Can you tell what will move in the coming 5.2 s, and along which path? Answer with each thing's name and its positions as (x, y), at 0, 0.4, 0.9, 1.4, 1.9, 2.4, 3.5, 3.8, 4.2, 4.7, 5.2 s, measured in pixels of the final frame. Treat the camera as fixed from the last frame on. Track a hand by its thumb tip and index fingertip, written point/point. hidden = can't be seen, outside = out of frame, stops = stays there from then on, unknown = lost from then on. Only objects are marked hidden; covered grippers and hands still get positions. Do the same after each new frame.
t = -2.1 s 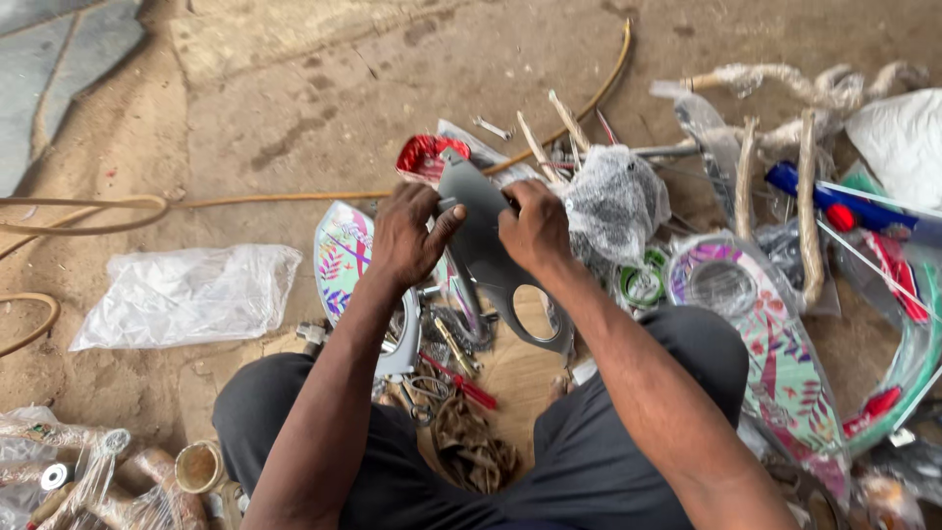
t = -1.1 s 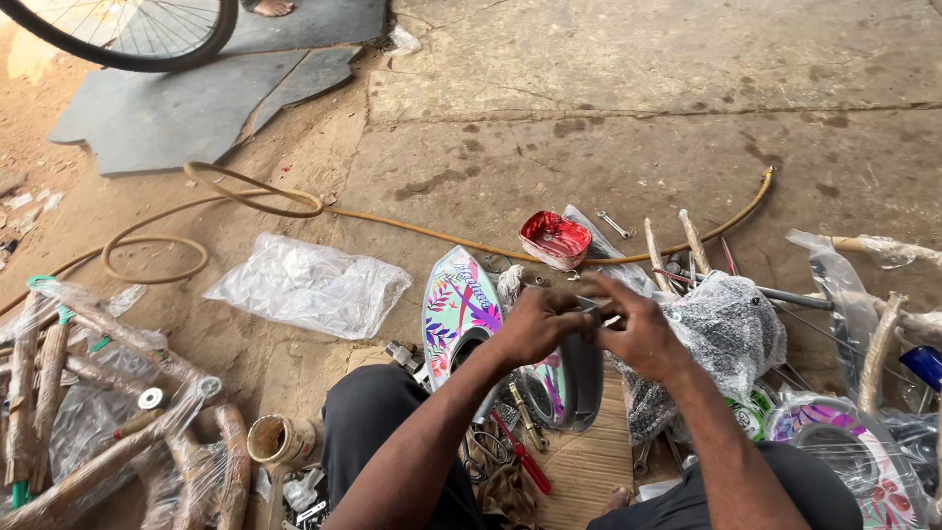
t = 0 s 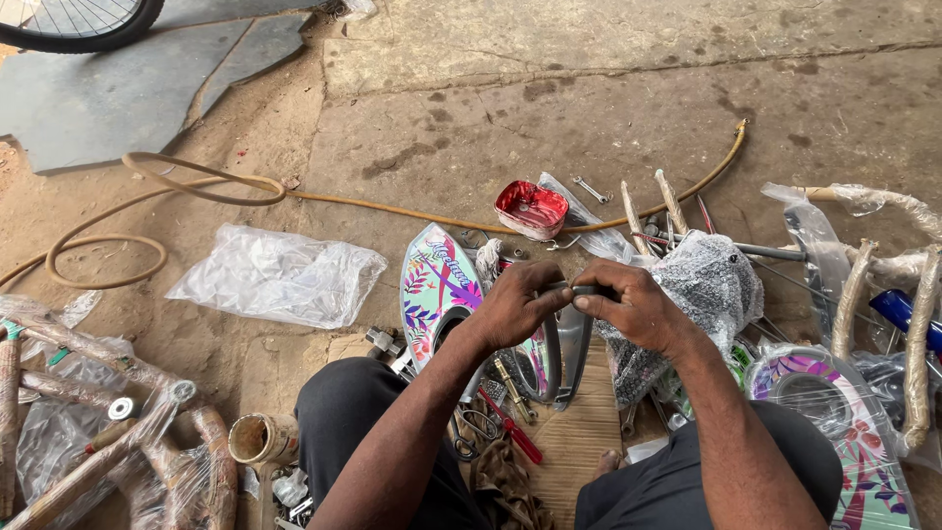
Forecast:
grey two-piece chain guard: (556, 339) (555, 333) (561, 335) (566, 344) (570, 347) (572, 350) (568, 347) (571, 339) (575, 303) (560, 280) (544, 289)
left hand: (570, 295)/(554, 299) (566, 291)/(553, 292) (568, 316)/(554, 305) (577, 329)/(558, 312) (582, 334)/(574, 314) (584, 342)/(583, 314) (577, 329)/(564, 331) (575, 321)/(563, 325) (564, 281)/(562, 285) (550, 274)/(551, 267) (546, 290)/(552, 285)
right hand: (579, 303)/(578, 297) (578, 288)/(579, 281) (579, 295)/(569, 283) (578, 287)/(572, 287) (580, 293)/(576, 298) (559, 324)/(583, 309) (580, 317)/(577, 289) (574, 307)/(570, 271) (570, 316)/(573, 256) (554, 331)/(563, 249) (543, 330)/(546, 252)

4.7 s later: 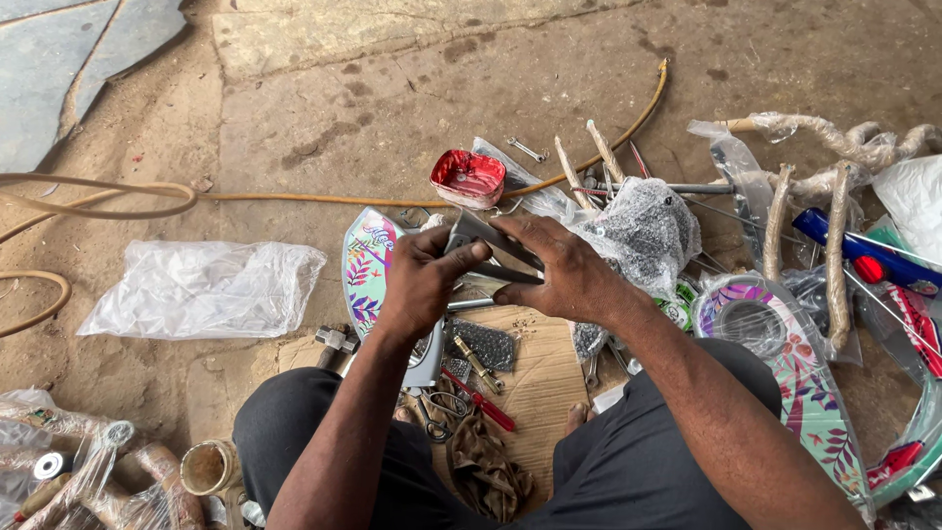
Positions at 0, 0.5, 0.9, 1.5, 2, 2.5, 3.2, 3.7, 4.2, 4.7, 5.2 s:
grey two-piece chain guard: (497, 253) (484, 265) (473, 258) (476, 236) (527, 182) (550, 187) (522, 278) (521, 279) (442, 190) (402, 238) (436, 236)
left hand: (485, 249)/(486, 241) (484, 267)/(490, 259) (449, 245)/(457, 245) (393, 235)/(406, 230) (334, 206)/(347, 194) (357, 185)/(370, 176) (517, 271)/(509, 275) (517, 272)/(516, 267) (453, 234)/(449, 227) (481, 282)/(477, 274) (498, 268)/(487, 266)
right hand: (500, 306)/(496, 219) (489, 306)/(480, 225) (486, 302)/(477, 232) (552, 276)/(546, 214) (757, 166)/(768, 149) (789, 166)/(765, 169) (527, 273)/(515, 219) (522, 261)/(512, 218) (630, 180)/(640, 157) (544, 257)/(545, 237) (502, 265)/(495, 245)

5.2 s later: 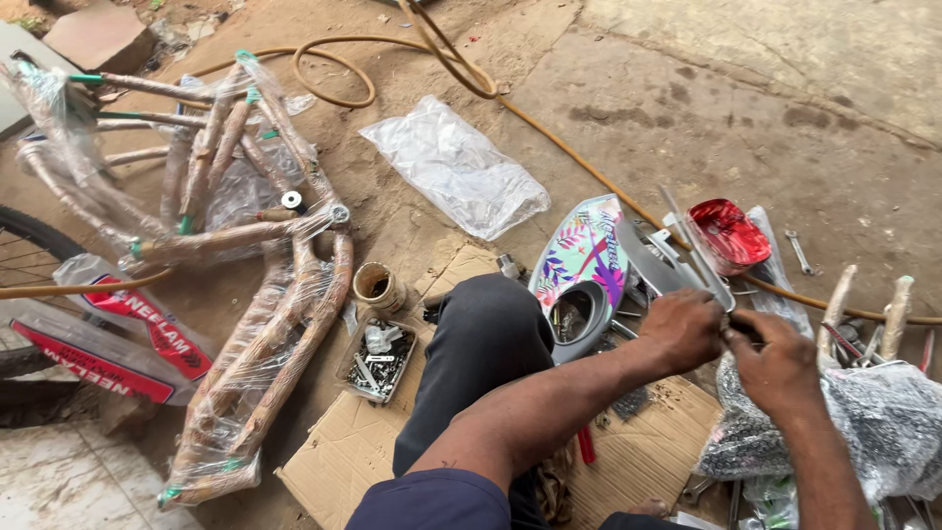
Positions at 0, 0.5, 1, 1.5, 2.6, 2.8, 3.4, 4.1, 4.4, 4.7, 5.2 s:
grey two-piece chain guard: (677, 262) (720, 250) (647, 217) (628, 282) (617, 277) (624, 269) (647, 274) stops
bubble-wrapped black and pink part: (743, 434) (743, 434) (743, 434) (743, 434) (743, 434) (743, 434) (743, 434) (743, 434) (743, 434) (743, 434) (739, 398)
left hand: (724, 333)/(712, 324) (750, 289)/(741, 292) (727, 302)/(713, 284) (639, 396)/(629, 390) (745, 358)/(750, 349) (737, 350)/(741, 343) (702, 364)/(699, 362) (721, 451)/(709, 443) (876, 493)/(852, 487) outside outside
right hand: (730, 334)/(738, 313) (768, 294)/(771, 284) (726, 323)/(728, 307) (678, 354)/(685, 336) (763, 380)/(775, 355) (758, 381)/(767, 356) (753, 377)/(750, 356) (802, 423)/(786, 418) outside outside outside

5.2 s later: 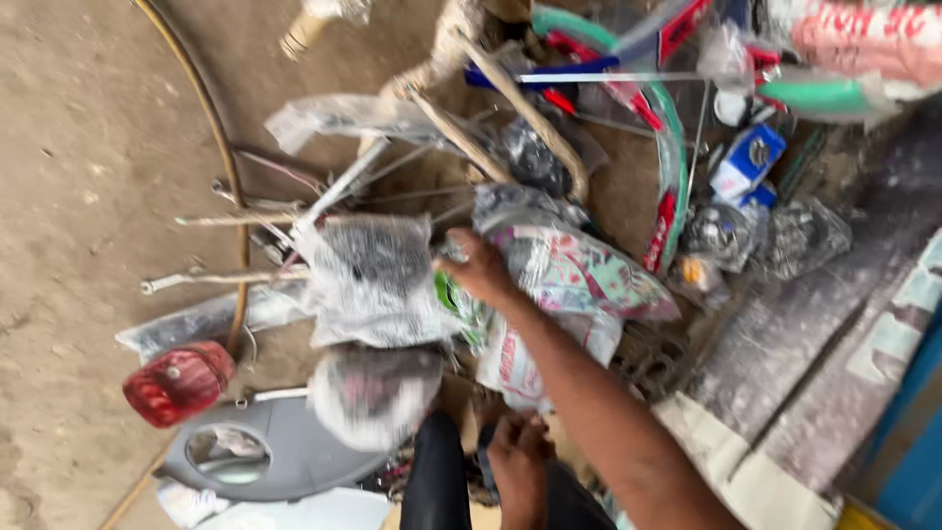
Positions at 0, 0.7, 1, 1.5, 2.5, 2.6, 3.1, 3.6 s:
bubble-wrapped black and pink part: (375, 395) (376, 427) stops
bubble-wrapped black and pink part: (375, 277) (219, 369) (186, 353) stops
plastic-wrapped floral chain guard: (574, 272) (569, 271) (562, 291) (570, 322) (576, 238) stops
bagged part with green label: (459, 299) (459, 299) (459, 299) (459, 299) (447, 244) (448, 244) (437, 308) (437, 308)
left hand: (538, 415)/(541, 413) (552, 453)/(558, 457) (558, 458)/(562, 464) (551, 451)/(556, 454) (549, 452)/(555, 455) (548, 450)/(554, 454) (562, 450)/(561, 449) outside
right hand: (417, 259)/(437, 217) (455, 262)/(457, 230) (494, 260)/(510, 232) (563, 333)/(550, 312) (465, 264)/(468, 230) (465, 272)/(474, 233) (430, 356)/(434, 335) (603, 524)/(594, 498)

